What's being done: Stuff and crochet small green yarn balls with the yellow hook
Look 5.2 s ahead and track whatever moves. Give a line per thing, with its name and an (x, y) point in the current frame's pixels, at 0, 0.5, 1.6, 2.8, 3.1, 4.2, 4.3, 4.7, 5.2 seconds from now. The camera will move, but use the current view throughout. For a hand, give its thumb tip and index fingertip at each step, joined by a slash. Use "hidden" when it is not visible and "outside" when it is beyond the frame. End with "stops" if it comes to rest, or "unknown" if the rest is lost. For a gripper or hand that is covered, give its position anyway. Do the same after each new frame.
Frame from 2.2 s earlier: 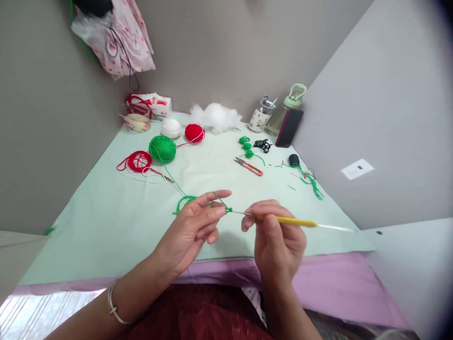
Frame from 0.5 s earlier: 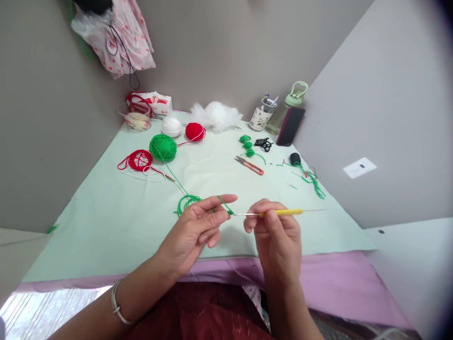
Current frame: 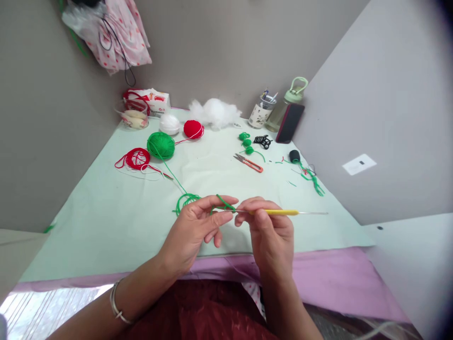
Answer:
yellow crochet hook: (277, 212) (277, 212) (281, 216) (297, 228) (293, 227) (290, 221) (291, 221) (277, 228) (275, 224)
green yarn crochet piece: (232, 210) (231, 212) (230, 212) (229, 214) (229, 215) (231, 222) (232, 222) (230, 219) (230, 215)
left hand: (237, 212)/(237, 205) (236, 213)/(231, 211) (236, 210)/(234, 198) (233, 215)/(234, 202) (234, 216)/(235, 201) (236, 221)/(235, 201) (236, 221)/(235, 201) (237, 223)/(226, 184) (236, 220)/(221, 182)
right hand: (257, 208)/(246, 210) (260, 207)/(247, 211) (258, 208)/(247, 210) (266, 219)/(254, 218) (264, 219)/(252, 219) (265, 218)/(251, 221) (266, 218)/(251, 222) (250, 221)/(238, 222) (248, 215)/(236, 212)

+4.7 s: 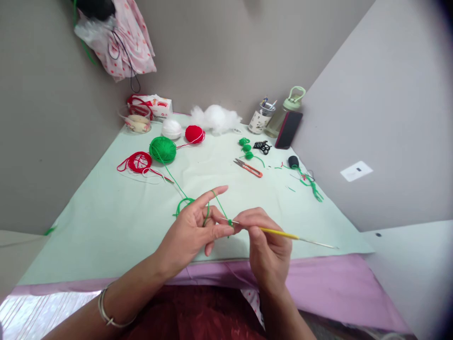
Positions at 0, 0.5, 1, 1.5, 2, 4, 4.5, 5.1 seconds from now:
yellow crochet hook: (276, 232) (275, 228) (278, 231) (274, 223) (273, 219) (285, 212) (280, 229) (267, 219)
green yarn crochet piece: (230, 223) (230, 219) (225, 212) (230, 217) (227, 217) (251, 214) (235, 213) (232, 216)
left hand: (237, 227)/(227, 188) (237, 225)/(222, 187) (229, 215)/(230, 197) (238, 221)/(233, 197) (238, 220)/(233, 195) (183, 263)/(189, 248) (234, 213)/(226, 211) (222, 210)/(218, 207)
right hand: (250, 225)/(238, 226) (248, 219)/(237, 217) (250, 220)/(242, 217) (250, 216)/(242, 215) (257, 213)/(247, 215) (270, 205)/(261, 205) (251, 215)/(246, 214) (236, 212)/(240, 213)

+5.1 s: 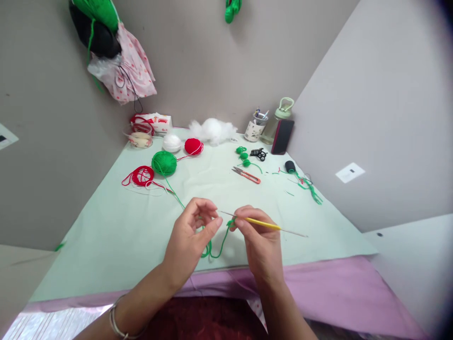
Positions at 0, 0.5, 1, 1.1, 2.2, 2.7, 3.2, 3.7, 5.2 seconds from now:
yellow crochet hook: (263, 224) (256, 236) (258, 237) (255, 237) (271, 237) (273, 247) (270, 240) (266, 241) (263, 237)
green yarn crochet piece: (231, 223) (228, 225) (225, 228) (225, 227) (239, 232) (242, 247) (236, 221) (234, 223) (236, 219)
left hand: (221, 218)/(217, 215) (218, 222)/(223, 225) (223, 227)/(218, 229) (224, 227)/(219, 229) (224, 220)/(223, 246) (193, 171)/(182, 198) (229, 223)/(236, 222) (236, 222)/(236, 203) (235, 217)/(230, 199)
right hand: (234, 219)/(237, 219) (229, 223)/(231, 225) (229, 225)/(231, 228) (226, 226)/(229, 227) (241, 230)/(250, 232) (241, 247)/(249, 249) (239, 225)/(244, 230) (238, 225)/(240, 228) (235, 222)/(239, 221)

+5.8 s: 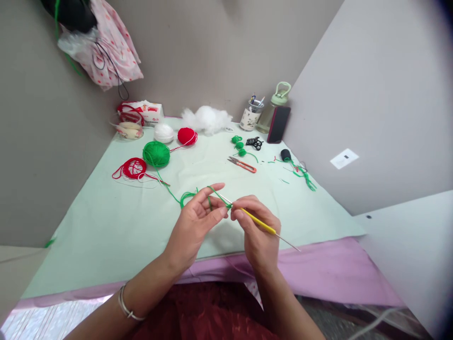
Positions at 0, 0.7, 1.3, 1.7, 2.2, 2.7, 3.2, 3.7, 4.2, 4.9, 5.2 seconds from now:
yellow crochet hook: (258, 222) (266, 209) (267, 249) (278, 213) (271, 232) (270, 208) (269, 206) (243, 254) (283, 230) (277, 206) (245, 269)
green yarn crochet piece: (229, 206) (229, 209) (227, 210) (225, 210) (228, 209) (228, 208) (230, 211) (226, 212) (222, 208) (225, 213) (221, 210)
left hand: (230, 206)/(224, 186) (232, 209)/(225, 184) (232, 209)/(223, 184) (229, 206)/(226, 189) (228, 204)/(229, 192) (230, 208)/(229, 190) (233, 209)/(227, 184) (229, 208)/(227, 190) (224, 203)/(224, 190) (229, 206)/(222, 185) (220, 203)/(213, 183)
right hand: (234, 210)/(233, 208) (247, 205)/(237, 204) (237, 225)/(224, 215) (253, 210)/(241, 211) (244, 213)/(235, 207) (247, 205)/(238, 203) (250, 203)/(239, 205) (236, 223)/(221, 214) (253, 218)/(241, 215) (254, 207)/(239, 209) (230, 232)/(214, 222)

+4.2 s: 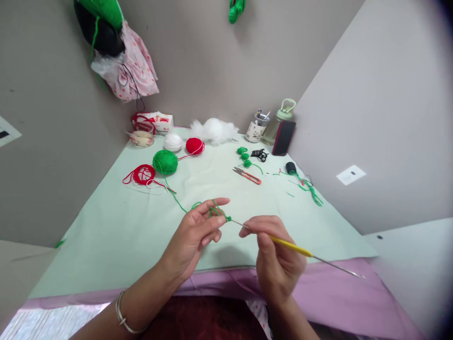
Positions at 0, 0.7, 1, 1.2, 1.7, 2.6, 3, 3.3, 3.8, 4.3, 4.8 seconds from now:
yellow crochet hook: (289, 246) (284, 221) (250, 284) (244, 272) (279, 233) (274, 228) (272, 220) (272, 220) (277, 241) (275, 236) (285, 229)
left hand: (230, 215)/(230, 202) (235, 218)/(229, 197) (227, 214)/(220, 193) (233, 219)/(225, 196) (237, 224)/(235, 204) (237, 220)/(235, 203) (232, 216)/(229, 204) (230, 215)/(227, 201) (233, 219)/(234, 205) (229, 217)/(229, 201) (227, 216)/(228, 201)
right hand: (259, 231)/(247, 227) (260, 220)/(245, 222) (235, 244)/(220, 233) (235, 239)/(219, 229) (253, 222)/(243, 222) (247, 219)/(240, 217) (255, 215)/(247, 215) (256, 214)/(248, 214) (251, 226)/(242, 223) (251, 224)/(241, 222) (260, 223)/(245, 223)

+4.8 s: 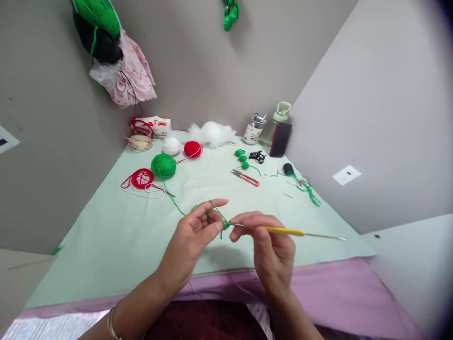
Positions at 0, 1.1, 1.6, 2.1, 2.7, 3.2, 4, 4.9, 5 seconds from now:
yellow crochet hook: (282, 230) (271, 220) (279, 246) (278, 259) (269, 230) (269, 245) (270, 234) (279, 268) (282, 267)
green yarn crochet piece: (226, 225) (233, 219) (229, 222) (225, 222) (229, 222) (227, 223) (228, 224) stops
right hand: (258, 225)/(242, 225) (260, 215)/(250, 216) (253, 231)/(243, 227) (244, 237)/(232, 231) (246, 221)/(236, 221) (239, 228)/(231, 222) (245, 224)/(236, 225) (243, 243)/(232, 238) (249, 244)/(236, 239)

